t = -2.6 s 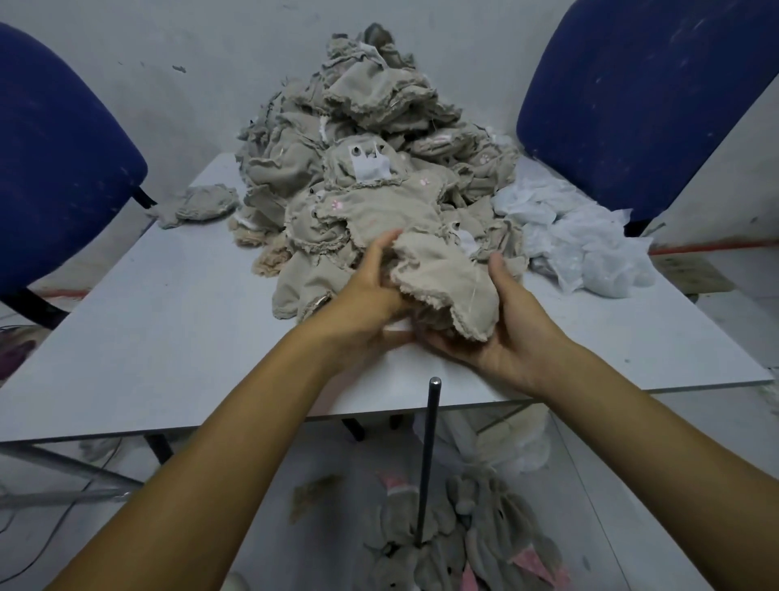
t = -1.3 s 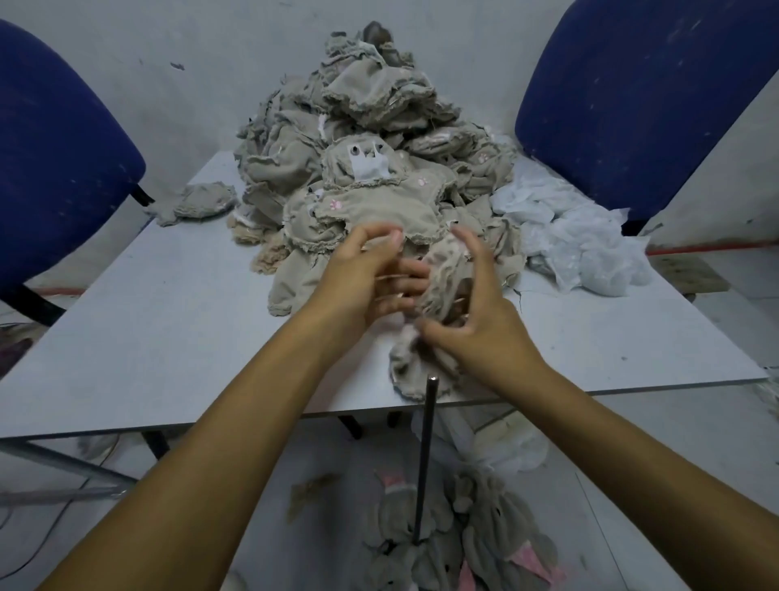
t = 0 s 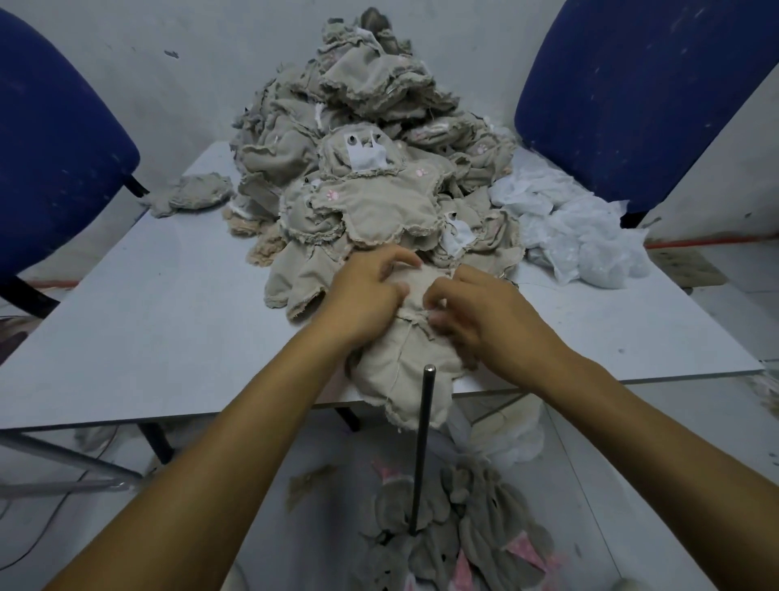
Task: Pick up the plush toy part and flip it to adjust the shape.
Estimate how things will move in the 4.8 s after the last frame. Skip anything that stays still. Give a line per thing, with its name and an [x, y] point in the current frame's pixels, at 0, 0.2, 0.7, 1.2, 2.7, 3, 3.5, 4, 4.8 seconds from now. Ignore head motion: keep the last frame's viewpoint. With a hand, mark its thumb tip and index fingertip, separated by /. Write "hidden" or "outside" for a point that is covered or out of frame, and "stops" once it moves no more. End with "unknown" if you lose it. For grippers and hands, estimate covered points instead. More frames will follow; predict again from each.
grey plush elephant toy skin: [408, 341] [440, 333] [437, 347] [435, 317] [438, 317] [410, 325] [415, 323] [461, 325] [434, 406]
left hand: [405, 282]/[423, 267] [458, 303]/[455, 293] [460, 312]/[435, 324] [421, 283]/[394, 288] [436, 321]/[426, 317] [397, 304]/[388, 317] [413, 311]/[400, 319] [457, 347]/[446, 345] [417, 461]/[408, 460]
right hand: [427, 309]/[425, 303] [458, 282]/[452, 281] [432, 322]/[443, 319] [438, 281]/[440, 290] [441, 297]/[465, 317] [401, 334]/[415, 343] [428, 332]/[420, 329] [452, 318]/[463, 330] [436, 461]/[439, 456]

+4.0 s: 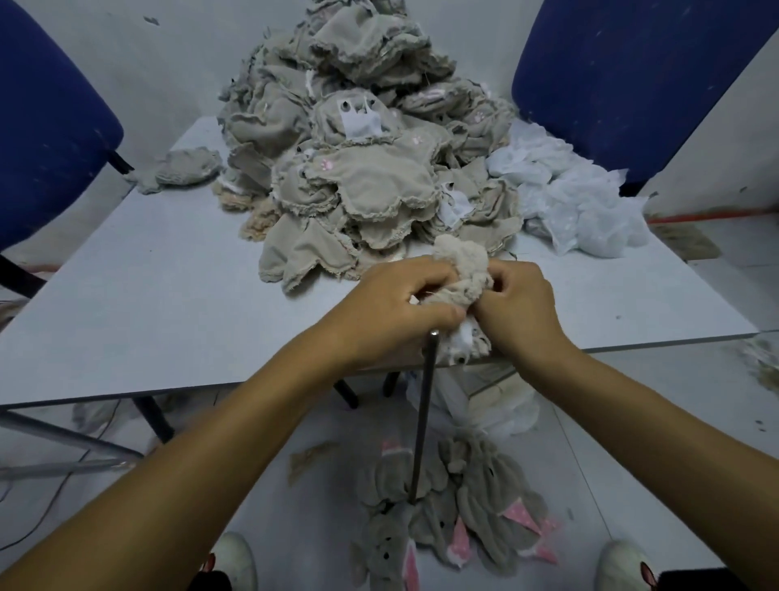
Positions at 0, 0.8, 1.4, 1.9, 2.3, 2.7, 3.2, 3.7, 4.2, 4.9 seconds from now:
grey plush elephant toy skin: [460, 292] [434, 375] [432, 377] [394, 256] [405, 285] [455, 261] [418, 276] [432, 272] [414, 264] [413, 266]
left hand: [457, 313]/[446, 312] [417, 428]/[408, 427] [419, 428]/[416, 417] [400, 273]/[383, 266] [390, 253]/[377, 267] [457, 262]/[436, 280] [416, 264]/[407, 268] [446, 295]/[430, 293] [411, 278]/[403, 278] [409, 282]/[397, 287]
right hand: [451, 287]/[462, 299] [436, 427]/[439, 423] [445, 428]/[451, 418] [417, 244]/[411, 273] [417, 310]/[406, 292] [462, 275]/[478, 285] [423, 276]/[418, 278] [444, 278]/[456, 294] [411, 297]/[421, 297] [408, 298]/[431, 310]

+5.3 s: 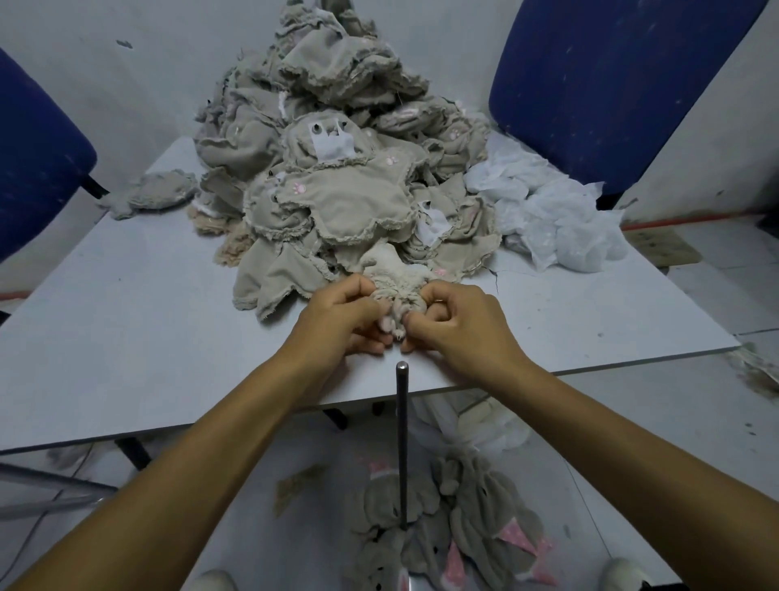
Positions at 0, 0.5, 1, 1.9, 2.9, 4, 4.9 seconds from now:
grey plush elephant toy skin: [394, 285] [385, 288] [378, 302] [376, 293] [397, 305] [384, 299] [389, 300]
left hand: [390, 312]/[387, 310] [376, 337]/[359, 323] [375, 306]/[363, 325] [370, 313]/[360, 322] [405, 337]/[407, 302] [385, 319]/[404, 298] [347, 314]/[364, 277]
right hand: [405, 318]/[418, 325] [392, 332]/[407, 331] [383, 326]/[396, 332] [390, 308]/[397, 331] [414, 281]/[425, 271] [412, 283]/[411, 301] [421, 304]/[423, 254]

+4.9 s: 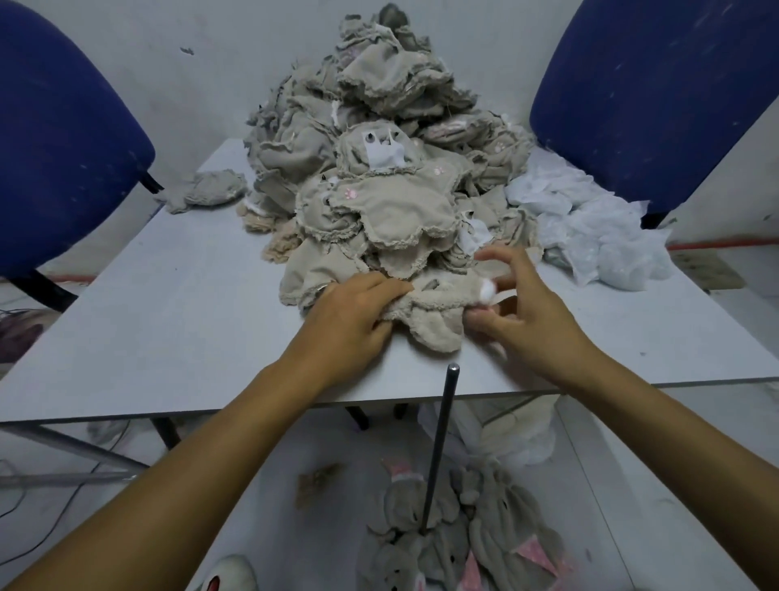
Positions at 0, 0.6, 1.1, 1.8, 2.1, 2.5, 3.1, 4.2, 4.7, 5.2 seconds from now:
grey plush elephant toy skin: [432, 305] [428, 331] [422, 342] [464, 293] [474, 318] [450, 323] [462, 309] [473, 376] [464, 405] [448, 403]
left hand: [390, 315]/[409, 281] [429, 301]/[415, 299] [416, 279]/[406, 290] [424, 307]/[435, 256] [450, 318]/[453, 277] [440, 285]/[449, 272] [440, 304]/[456, 264] [452, 421]/[421, 388] [443, 400]/[427, 406] [447, 399]/[420, 401]
right hand: [463, 310]/[470, 262] [448, 331]/[440, 321] [454, 336]/[446, 327] [490, 303]/[468, 243] [493, 301]/[473, 261] [453, 315]/[456, 291] [463, 308]/[467, 275] [493, 394]/[501, 378] [475, 404]/[496, 394] [455, 404]/[481, 403]

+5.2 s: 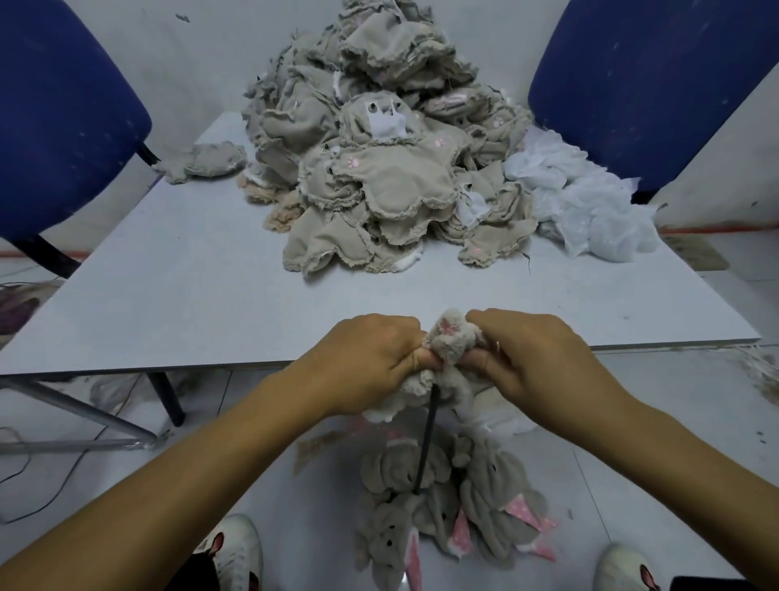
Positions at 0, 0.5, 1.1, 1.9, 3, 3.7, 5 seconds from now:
grey plush elephant toy skin: [446, 356] [461, 334] [458, 333] [452, 357] [444, 362] [430, 359] [433, 297]
left hand: [445, 352]/[419, 358] [451, 322]/[433, 331] [433, 321]/[433, 313] [450, 384]/[456, 352] [446, 349]/[445, 325] [394, 374]/[403, 353] [421, 263]/[435, 244]
right hand: [452, 355]/[476, 353] [487, 318]/[499, 325] [496, 314]/[494, 299] [446, 361]/[461, 349] [446, 399]/[452, 344] [448, 366]/[459, 345] [455, 285]/[448, 250]

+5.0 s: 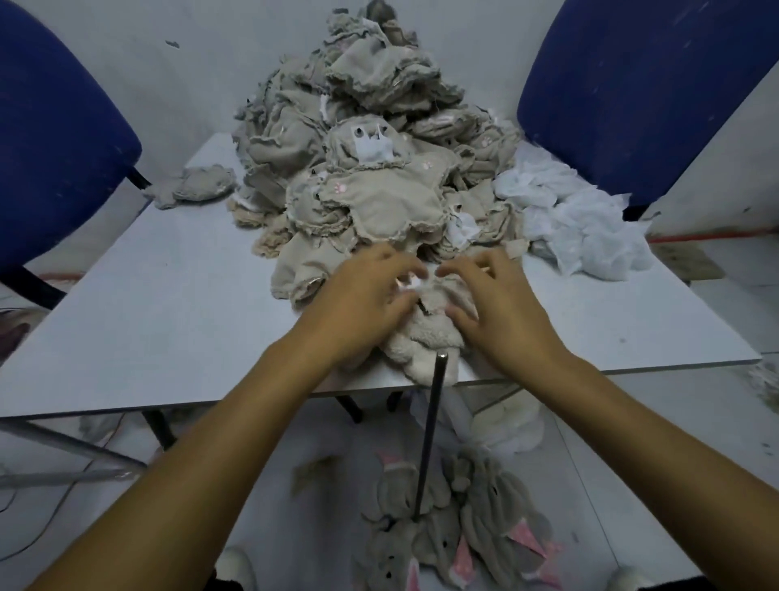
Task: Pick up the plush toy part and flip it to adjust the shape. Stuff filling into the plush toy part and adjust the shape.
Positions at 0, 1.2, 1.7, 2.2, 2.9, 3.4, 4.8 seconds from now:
grey plush elephant toy skin: [424, 324] [482, 323] [447, 337] [430, 331] [427, 335] [421, 338] [421, 337]
small white filling pouch: hidden [529, 271] [473, 287] [457, 311] [461, 315] [458, 316] [445, 314]
left hand: [410, 291]/[424, 270] [466, 299]/[469, 293] [446, 295]/[462, 282] [430, 296]/[443, 279] [441, 289]/[454, 284] [424, 301]/[439, 294] [421, 291]/[434, 284]
right hand: [446, 310]/[438, 275] [544, 269]/[538, 261] [463, 293]/[474, 253] [455, 323]/[449, 299] [447, 322]/[448, 301] [443, 313]/[443, 304] [430, 313]/[428, 291]

